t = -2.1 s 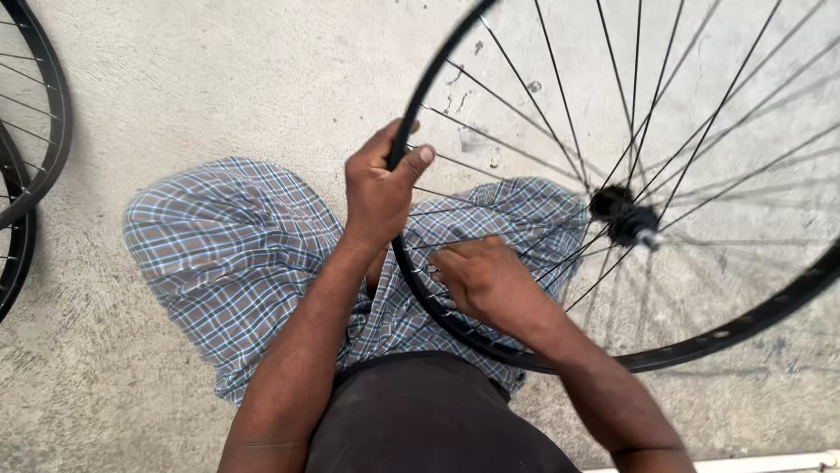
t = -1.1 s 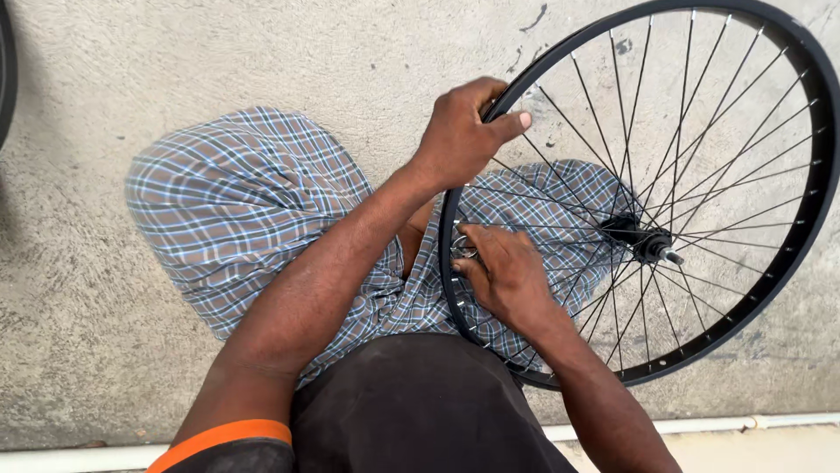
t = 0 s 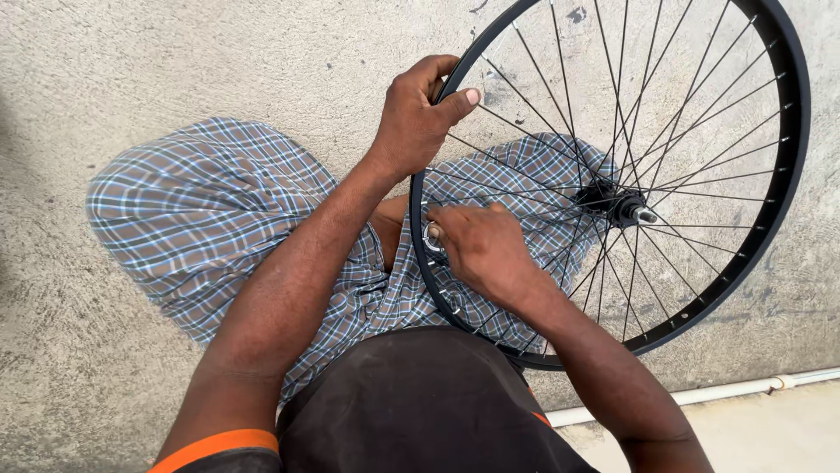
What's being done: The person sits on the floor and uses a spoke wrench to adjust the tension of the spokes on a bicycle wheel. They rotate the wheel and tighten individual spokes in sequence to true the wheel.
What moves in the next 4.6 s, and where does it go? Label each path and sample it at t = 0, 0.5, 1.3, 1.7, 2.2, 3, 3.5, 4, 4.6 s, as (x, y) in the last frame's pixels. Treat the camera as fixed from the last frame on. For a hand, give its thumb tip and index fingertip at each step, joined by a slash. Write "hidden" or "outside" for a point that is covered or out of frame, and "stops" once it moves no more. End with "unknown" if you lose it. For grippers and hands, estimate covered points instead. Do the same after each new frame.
round silver spoke wrench: (433, 238) (440, 238) (450, 252) (450, 251) (449, 250) (446, 235) (444, 224) (432, 238) (466, 239)
left hand: (476, 96)/(464, 70) (477, 100)/(464, 71) (480, 107)/(467, 75) (474, 102)/(460, 70) (475, 108)/(462, 72) (470, 96)/(460, 67) (464, 104)/(452, 69) stops
right hand: (435, 232)/(433, 216) (439, 259)/(438, 217) (461, 275)/(458, 231) (453, 251)/(453, 254) (462, 249)/(460, 241) (441, 263)/(446, 262) (449, 247)/(447, 230) (436, 237)/(431, 218) (464, 257)/(470, 251)

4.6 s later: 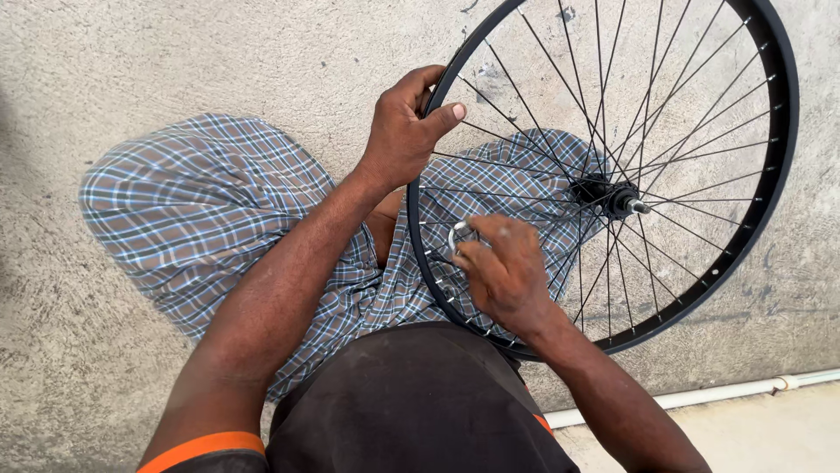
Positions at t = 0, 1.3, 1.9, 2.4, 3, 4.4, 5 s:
round silver spoke wrench: (461, 236) (452, 232) (438, 225) (431, 225) (437, 231) (444, 267) (449, 278)
left hand: (459, 109)/(446, 75) (465, 115)/(451, 83) (460, 102)/(448, 90) (462, 108)/(449, 89) (462, 102)/(450, 78) (464, 95)/(452, 57) (464, 89)/(450, 50)
right hand: (459, 255)/(464, 249) (452, 235)/(447, 220) (440, 236)/(440, 220) (431, 228)/(433, 225) (432, 238)/(438, 223) (455, 282)/(453, 276) (456, 280)/(445, 263)

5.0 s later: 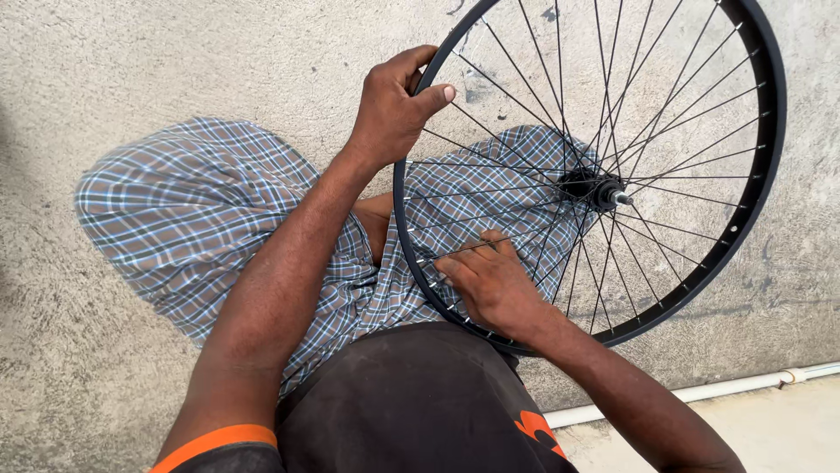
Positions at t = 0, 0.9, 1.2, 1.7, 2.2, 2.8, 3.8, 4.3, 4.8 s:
round silver spoke wrench: (445, 277) (447, 290) (446, 288) (477, 246) (431, 246) (420, 240) (432, 243) (429, 235) (432, 214)
left hand: (452, 90)/(437, 53) (453, 98)/(440, 59) (454, 99)/(441, 60) (439, 127)/(422, 94) (445, 106)/(439, 92) (446, 111)/(441, 101) (446, 114)/(441, 93) (439, 118)/(431, 88) (448, 113)/(440, 91)
right hand: (452, 279)/(440, 263) (452, 299)/(435, 275) (450, 280)/(446, 277) (486, 243)/(486, 243) (437, 257)/(433, 243) (423, 234)/(440, 243) (435, 270)/(424, 244) (432, 230)/(435, 234) (435, 218)/(434, 201)

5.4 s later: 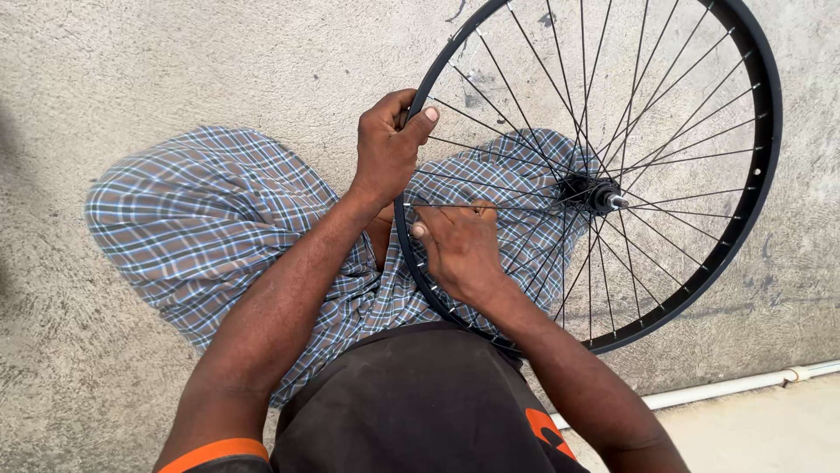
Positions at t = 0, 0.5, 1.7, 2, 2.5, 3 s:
round silver spoke wrench: (417, 229) (418, 229) (413, 230) (411, 216) (429, 218) (436, 217)
left hand: (434, 113)/(431, 106) (439, 111)/(432, 96) (440, 99)/(429, 82) (441, 100)/(429, 81) (448, 100)/(436, 78) (450, 99)/(437, 77)
right hand: (419, 227)/(417, 211) (422, 244)/(419, 204) (414, 238)/(413, 213) (405, 209)/(417, 198) (436, 217)/(426, 201) (440, 213)/(436, 197)

